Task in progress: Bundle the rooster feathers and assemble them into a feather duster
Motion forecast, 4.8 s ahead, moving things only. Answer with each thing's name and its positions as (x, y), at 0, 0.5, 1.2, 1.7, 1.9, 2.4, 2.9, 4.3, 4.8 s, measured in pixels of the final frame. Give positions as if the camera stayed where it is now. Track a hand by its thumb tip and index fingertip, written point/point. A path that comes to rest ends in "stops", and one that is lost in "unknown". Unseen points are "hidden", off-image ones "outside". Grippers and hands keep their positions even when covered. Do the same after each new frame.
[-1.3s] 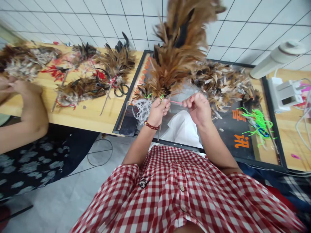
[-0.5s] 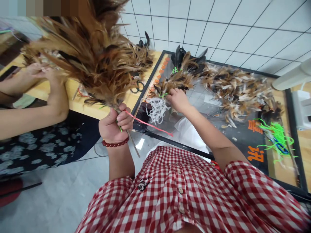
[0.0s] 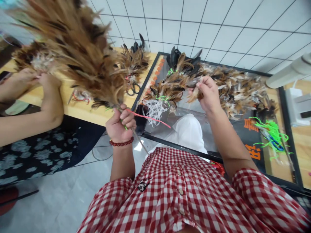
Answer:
large brown feather duster: (83, 49) (183, 43) (206, 50) (202, 49) (196, 48) (194, 51) (197, 51) (212, 57) (208, 56)
small brown feather tuft: (195, 93) (223, 83) (191, 102) (206, 107) (197, 123) (183, 96) (183, 96) hidden hidden
red binding string: (152, 118) (194, 107) (194, 105) (194, 104) (193, 100) hidden hidden hidden hidden
left hand: (117, 105)/(122, 108) (174, 92)/(177, 97) (192, 97)/(184, 101) (179, 84)/(182, 99) (174, 82)/(180, 96) (170, 86)/(181, 99) (173, 86)/(181, 98) (189, 105)/(184, 106) unknown
right hand: (197, 81)/(196, 84) (220, 80)/(222, 80) (187, 96)/(185, 95) (196, 109)/(198, 108) (191, 120)/(194, 117) (181, 99)/(179, 101) (181, 98)/(178, 98) (190, 98)/(187, 100) (192, 106)/(194, 91)

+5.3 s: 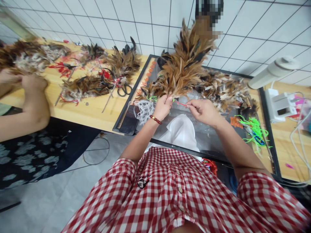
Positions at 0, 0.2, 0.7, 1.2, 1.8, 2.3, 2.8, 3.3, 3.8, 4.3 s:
large brown feather duster: (189, 57) (225, 77) (229, 84) (182, 36) (199, 52) (152, 34) (68, 44) (46, 58) (43, 62) (53, 75)
tangled white string: (144, 112) (144, 112) (144, 112) (144, 112) (144, 112) (144, 112) (144, 112) (145, 111) (167, 106) (187, 103)
red binding string: (181, 104) (182, 101) (177, 101) (183, 106) (191, 110) (177, 103) (148, 102) (138, 106) (129, 104) (131, 105)
left hand: (173, 97)/(171, 103) (183, 106)/(182, 111) (179, 112)/(180, 106) (171, 92)/(173, 97) (184, 105)/(187, 108) (162, 98)/(162, 105) (117, 97)/(124, 108) (105, 104)/(113, 113) (97, 103)/(108, 112) (89, 104)/(103, 116)
right hand: (185, 106)/(185, 109) (177, 97)/(184, 98) (154, 85)/(167, 89) (188, 103)/(188, 98) (202, 98)/(201, 108) (188, 91)/(186, 102) (174, 91)/(172, 92) (153, 104)/(154, 105) (196, 89)/(197, 91) (235, 76)/(236, 81)

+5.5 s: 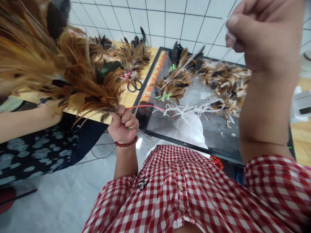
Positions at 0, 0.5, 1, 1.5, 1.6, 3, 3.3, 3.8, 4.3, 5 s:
large brown feather duster: (58, 65) (84, 59) (139, 37) (188, 37) (190, 38) (210, 75) (207, 77) stops
tangled white string: (190, 109) (206, 108) (224, 107) (212, 105) (216, 106) (204, 99) (203, 99) (196, 100) (194, 99) (203, 95)
red binding string: (146, 106) (157, 101) (184, 100) (202, 99) (203, 99) (214, 108) (206, 112) (208, 107) (205, 102) (210, 102)
left hand: (110, 105)/(118, 116) (123, 95)/(131, 109) (156, 88)/(161, 101) (190, 87)/(189, 97) (193, 87)/(193, 96) (202, 107)/(204, 110) (195, 114)/(195, 113) (210, 105)/(209, 107) (211, 100)/(207, 102) (216, 104)/(203, 103)

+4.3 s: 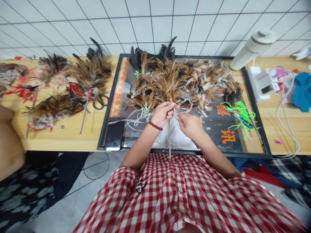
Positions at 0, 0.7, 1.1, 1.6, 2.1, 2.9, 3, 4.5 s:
red binding string: (173, 105) (177, 105) (176, 107) (176, 109) (174, 110) (172, 112) (172, 112) (172, 115)
left hand: (177, 103)/(174, 106) (181, 106)/(172, 107) (182, 108)/(171, 109) (182, 110)/(171, 110) (175, 106)/(176, 117) (170, 116)/(171, 115) stops
right hand: (177, 118)/(178, 120) (176, 106)/(175, 105) (177, 109)/(176, 105) (177, 108)/(176, 111) (178, 108)/(176, 110) (175, 112)/(172, 113) (175, 112)/(172, 113) (172, 112)/(171, 115)

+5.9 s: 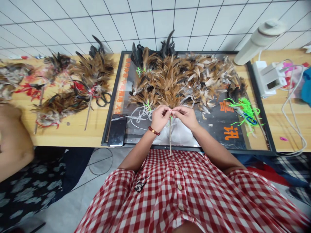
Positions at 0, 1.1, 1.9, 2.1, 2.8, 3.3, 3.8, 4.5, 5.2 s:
left hand: (171, 111)/(171, 112) (169, 112)/(171, 114) (172, 109)/(172, 113) (173, 108)/(172, 113) (171, 110)/(171, 114) (175, 112)/(177, 111) (173, 106)/(172, 109) (165, 117)/(165, 119) (171, 115)/(170, 115)
right hand: (171, 113)/(171, 113) (173, 114)/(170, 114) (176, 108)/(177, 109) (176, 111)/(178, 111) (176, 111)/(176, 113) (176, 109)/(176, 112) (172, 113)/(172, 111) (178, 115)/(178, 113) (179, 114)/(181, 116)

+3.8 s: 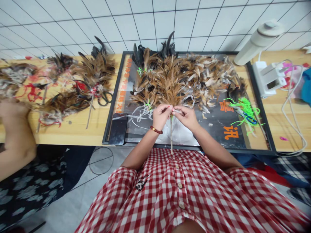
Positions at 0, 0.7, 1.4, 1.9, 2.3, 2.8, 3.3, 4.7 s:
large brown feather duster: (169, 78) (169, 78) (165, 81) (168, 78) (169, 78) (167, 60) (129, 28) (101, 30)
tangled white string: (142, 115) (142, 114) (142, 116) (146, 116) (164, 120) (178, 116) (165, 116) hidden
red binding string: (173, 110) (177, 114) (178, 113) (182, 111) (185, 107) (186, 107) (147, 86) (134, 90)
left hand: (174, 106)/(172, 109) (165, 116)/(166, 118) (172, 114)/(170, 114) (165, 102)/(168, 106) (166, 101)/(171, 108) (159, 95)/(162, 104) (122, 64)/(128, 70) (95, 55)/(104, 70)
right hand: (172, 113)/(172, 111) (178, 114)/(178, 112) (179, 113)/(181, 115) (187, 113)/(190, 117) (190, 107)/(192, 109) (198, 107)/(197, 109) (182, 149)/(173, 144) unknown

